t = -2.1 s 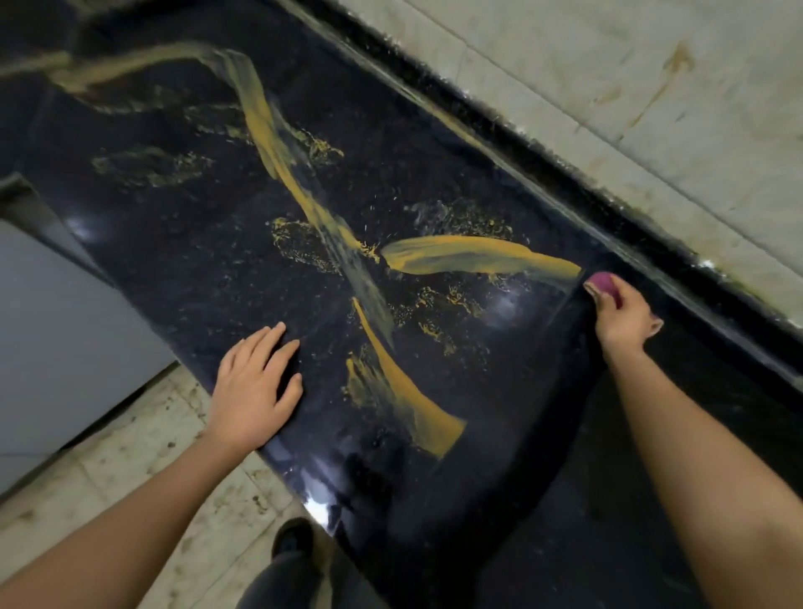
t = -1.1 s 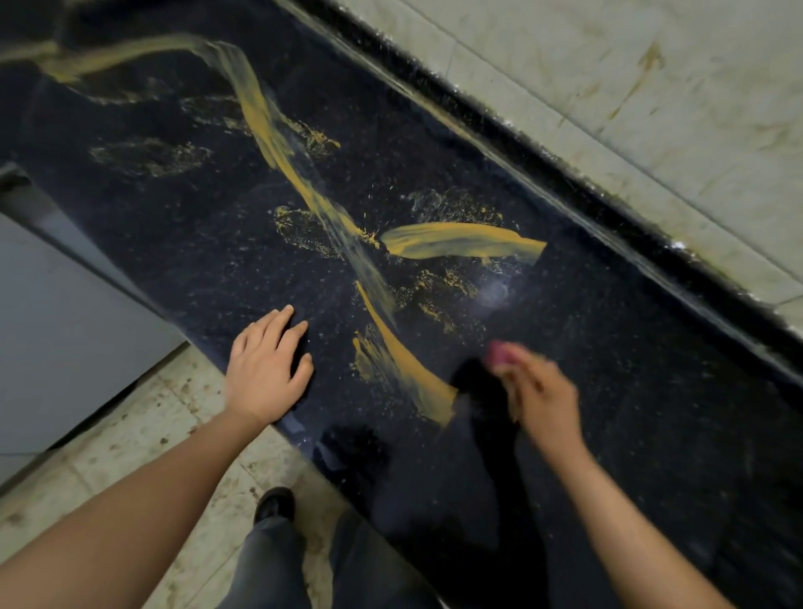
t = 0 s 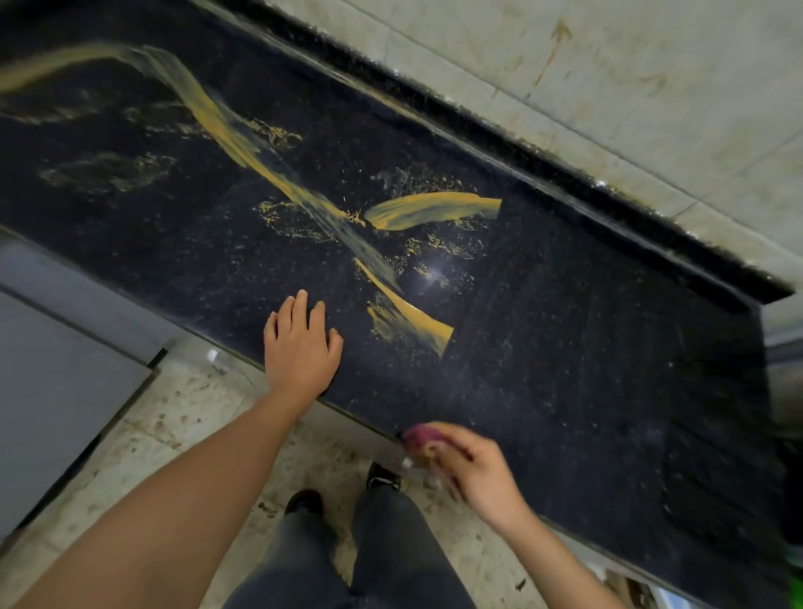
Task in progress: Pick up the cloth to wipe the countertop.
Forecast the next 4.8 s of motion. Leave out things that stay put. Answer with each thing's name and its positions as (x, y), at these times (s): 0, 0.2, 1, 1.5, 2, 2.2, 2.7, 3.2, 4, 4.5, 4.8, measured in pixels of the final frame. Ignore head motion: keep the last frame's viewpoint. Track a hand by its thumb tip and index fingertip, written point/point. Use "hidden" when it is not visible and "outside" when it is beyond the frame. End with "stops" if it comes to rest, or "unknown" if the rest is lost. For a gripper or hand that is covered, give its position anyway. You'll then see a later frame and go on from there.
pink cleaning cloth: (424, 445) (507, 364) (502, 177) (472, 272) (481, 215) (462, 273) (414, 408) (378, 464) (519, 195) (473, 182) (447, 244)
left hand: (330, 327)/(316, 301) (331, 328)/(317, 302) (329, 325)/(310, 314) (332, 325)/(310, 315) (331, 327)/(311, 318) (332, 325)/(311, 316) (329, 326)/(312, 309) (330, 322)/(315, 294) (315, 318)/(295, 304) (319, 301)/(295, 299) (315, 314)/(295, 300)
right hand: (435, 437)/(414, 428) (514, 352)/(506, 336) (507, 179)/(503, 171) (482, 274)/(468, 266) (492, 214)/(483, 206) (472, 275)/(458, 266) (424, 414)/(407, 396) (388, 460)/(369, 447) (525, 183)/(521, 173) (482, 179)/(474, 176) (456, 243)/(445, 239)

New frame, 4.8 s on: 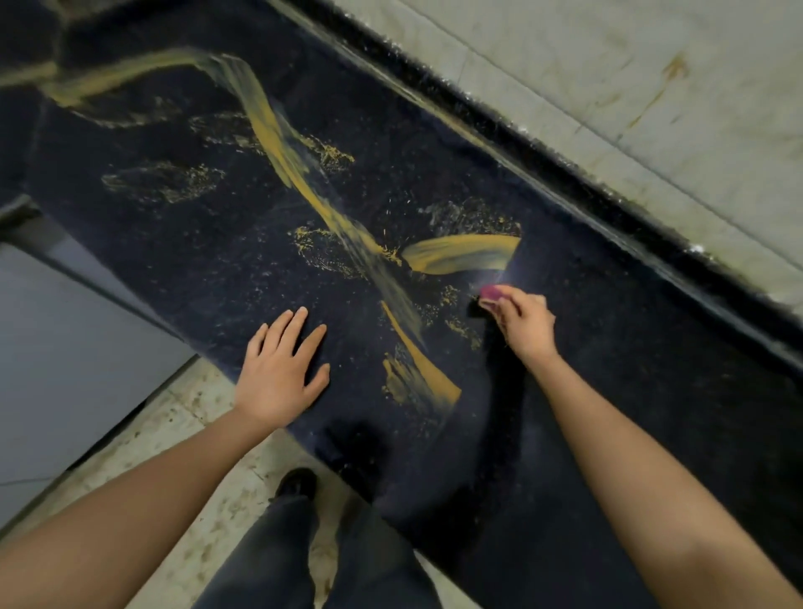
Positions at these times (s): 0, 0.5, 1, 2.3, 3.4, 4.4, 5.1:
pink cleaning cloth: (491, 296) (385, 454) (407, 466) (544, 216) (356, 479) (550, 301) (546, 201)
left hand: (326, 360)/(313, 335) (327, 360)/(320, 323) (327, 359)/(322, 316) (330, 347)/(311, 335) (327, 359)/(322, 316) (322, 365)/(313, 341) (329, 350)/(313, 333)
right hand: (500, 298)/(490, 290) (389, 458)/(383, 435) (427, 449)/(418, 432) (539, 226)/(538, 209) (354, 507)/(334, 476) (564, 296)/(563, 280) (556, 211)/(555, 198)

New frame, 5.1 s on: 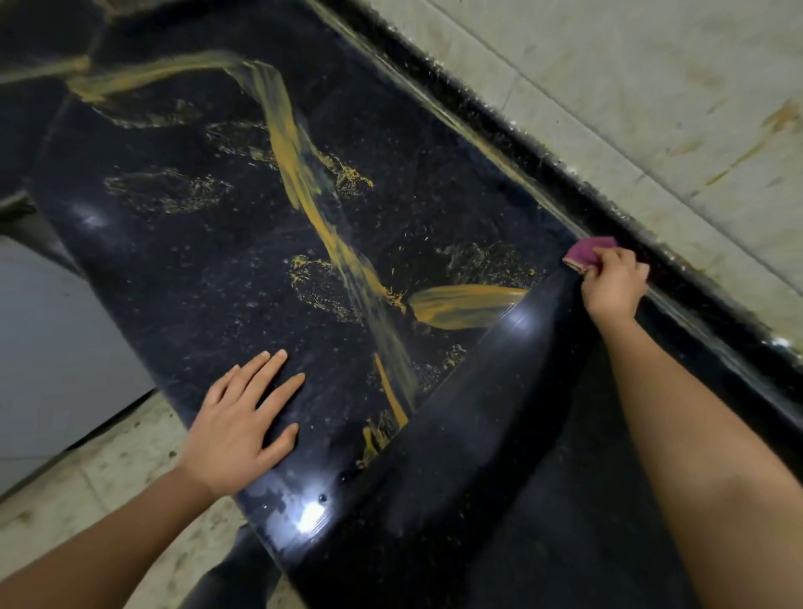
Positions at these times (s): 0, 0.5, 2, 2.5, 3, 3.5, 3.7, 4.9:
pink cleaning cloth: (588, 254) (516, 326) (418, 541) (612, 307) (480, 356) (269, 597) (263, 586) (409, 481)
left hand: (301, 407)/(294, 378) (302, 406)/(293, 379) (299, 417)/(302, 365) (301, 407)/(295, 380) (302, 406)/(293, 380) (294, 428)/(303, 373) (282, 418)/(307, 367) (266, 435)/(302, 371)
right hand: (599, 268)/(600, 251) (530, 345)/(512, 331) (432, 580)/(430, 566) (634, 310)/(635, 305) (503, 349)/(483, 349) (294, 564)/(290, 590) (290, 579)/(276, 566) (435, 478)/(420, 469)

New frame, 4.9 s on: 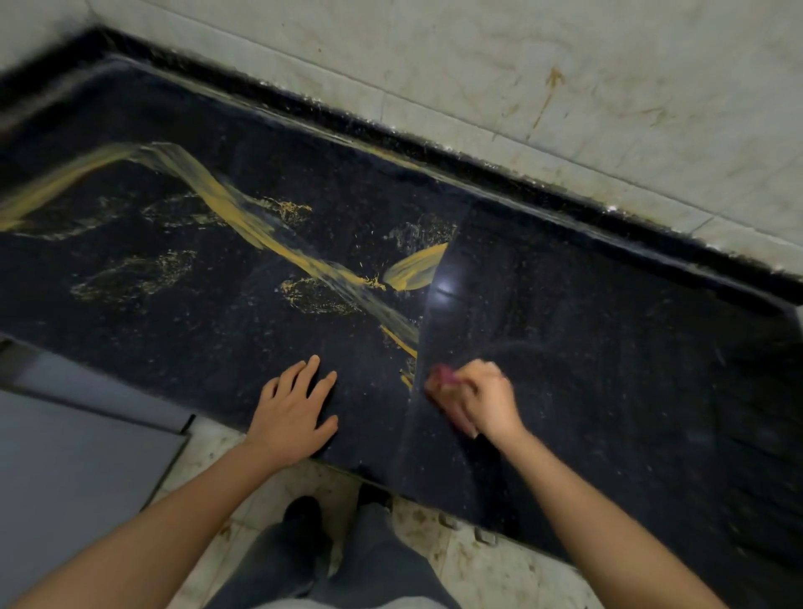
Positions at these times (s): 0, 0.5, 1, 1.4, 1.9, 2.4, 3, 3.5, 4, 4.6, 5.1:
pink cleaning cloth: (448, 396) (471, 351) (372, 465) (496, 301) (457, 217) (454, 192) (437, 235) (394, 333) (348, 445) (433, 290) (458, 188)
left hand: (340, 408)/(334, 361) (343, 406)/(335, 362) (344, 410)/(334, 362) (341, 413)/(336, 364) (334, 382)/(327, 382) (335, 403)/(330, 383) (334, 399)/(328, 379) (334, 398)/(329, 379) (244, 376)/(256, 362) (239, 351)/(236, 336) (242, 352)/(238, 334)
right hand: (464, 383)/(452, 384) (486, 347)/(474, 339) (386, 443)/(369, 445) (502, 290)/(504, 283) (457, 227)/(468, 196) (448, 200)/(455, 184) (425, 247)/(425, 231) (375, 348)/(381, 322) (326, 463)/(336, 436) (423, 294)/(429, 285) (455, 190)/(463, 186)

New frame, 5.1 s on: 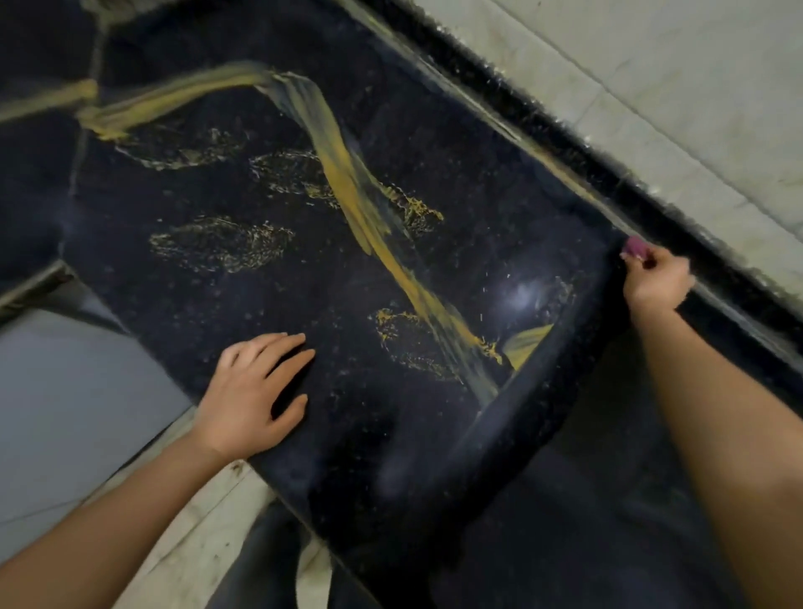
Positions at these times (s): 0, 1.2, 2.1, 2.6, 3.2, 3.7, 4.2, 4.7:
pink cleaning cloth: (637, 249) (585, 304) (358, 545) (382, 567) (471, 475) (471, 415) (605, 354) (582, 211)
left hand: (306, 389)/(308, 354) (314, 379)/(309, 356) (303, 400)/(303, 372) (302, 403)/(305, 372) (307, 398)/(306, 365) (308, 397)/(307, 367) (306, 392)/(306, 364) (308, 393)/(309, 358)
right hand: (635, 251)/(645, 246) (569, 303)/(578, 294) (347, 562)/(355, 533) (407, 546)/(389, 539) (442, 496)/(485, 505) (441, 418)/(497, 418) (591, 371)/(626, 365) (560, 216)/(602, 214)

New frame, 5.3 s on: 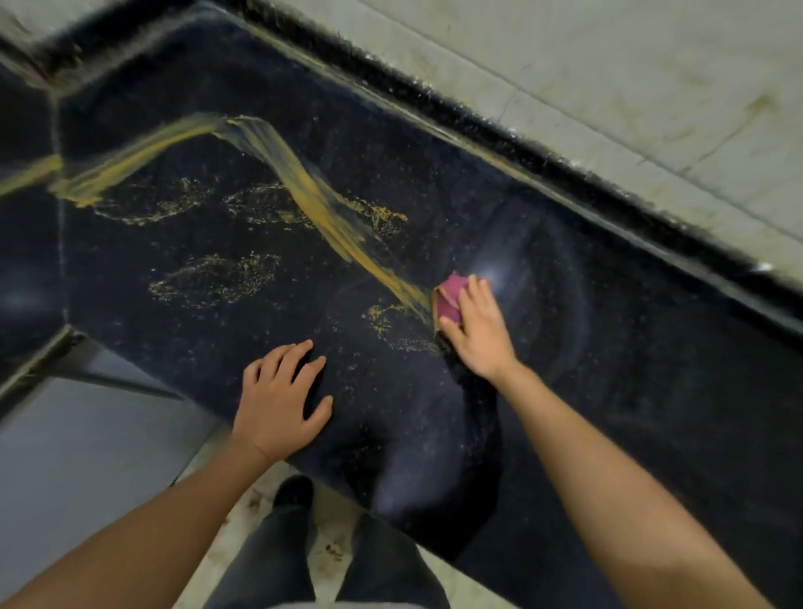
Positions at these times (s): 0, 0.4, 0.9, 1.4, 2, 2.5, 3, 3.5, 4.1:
pink cleaning cloth: (450, 300) (350, 455) (292, 499) (547, 308) (542, 209) (473, 354) (371, 509) (433, 458) (471, 402)
left hand: (327, 391)/(313, 369) (325, 392)/(321, 363) (278, 384)/(283, 354) (287, 380)/(285, 358) (288, 375)/(285, 349) (292, 375)/(286, 354) (287, 384)/(284, 363) (288, 383)/(285, 363) (291, 378)/(288, 359)
right hand: (441, 313)/(461, 282) (348, 469)/(362, 420) (285, 509)/(307, 478) (541, 324)/(547, 301) (546, 222)/(538, 207) (478, 372)/(467, 356) (359, 528)/(367, 496) (465, 433)/(468, 450) (479, 418)/(462, 410)

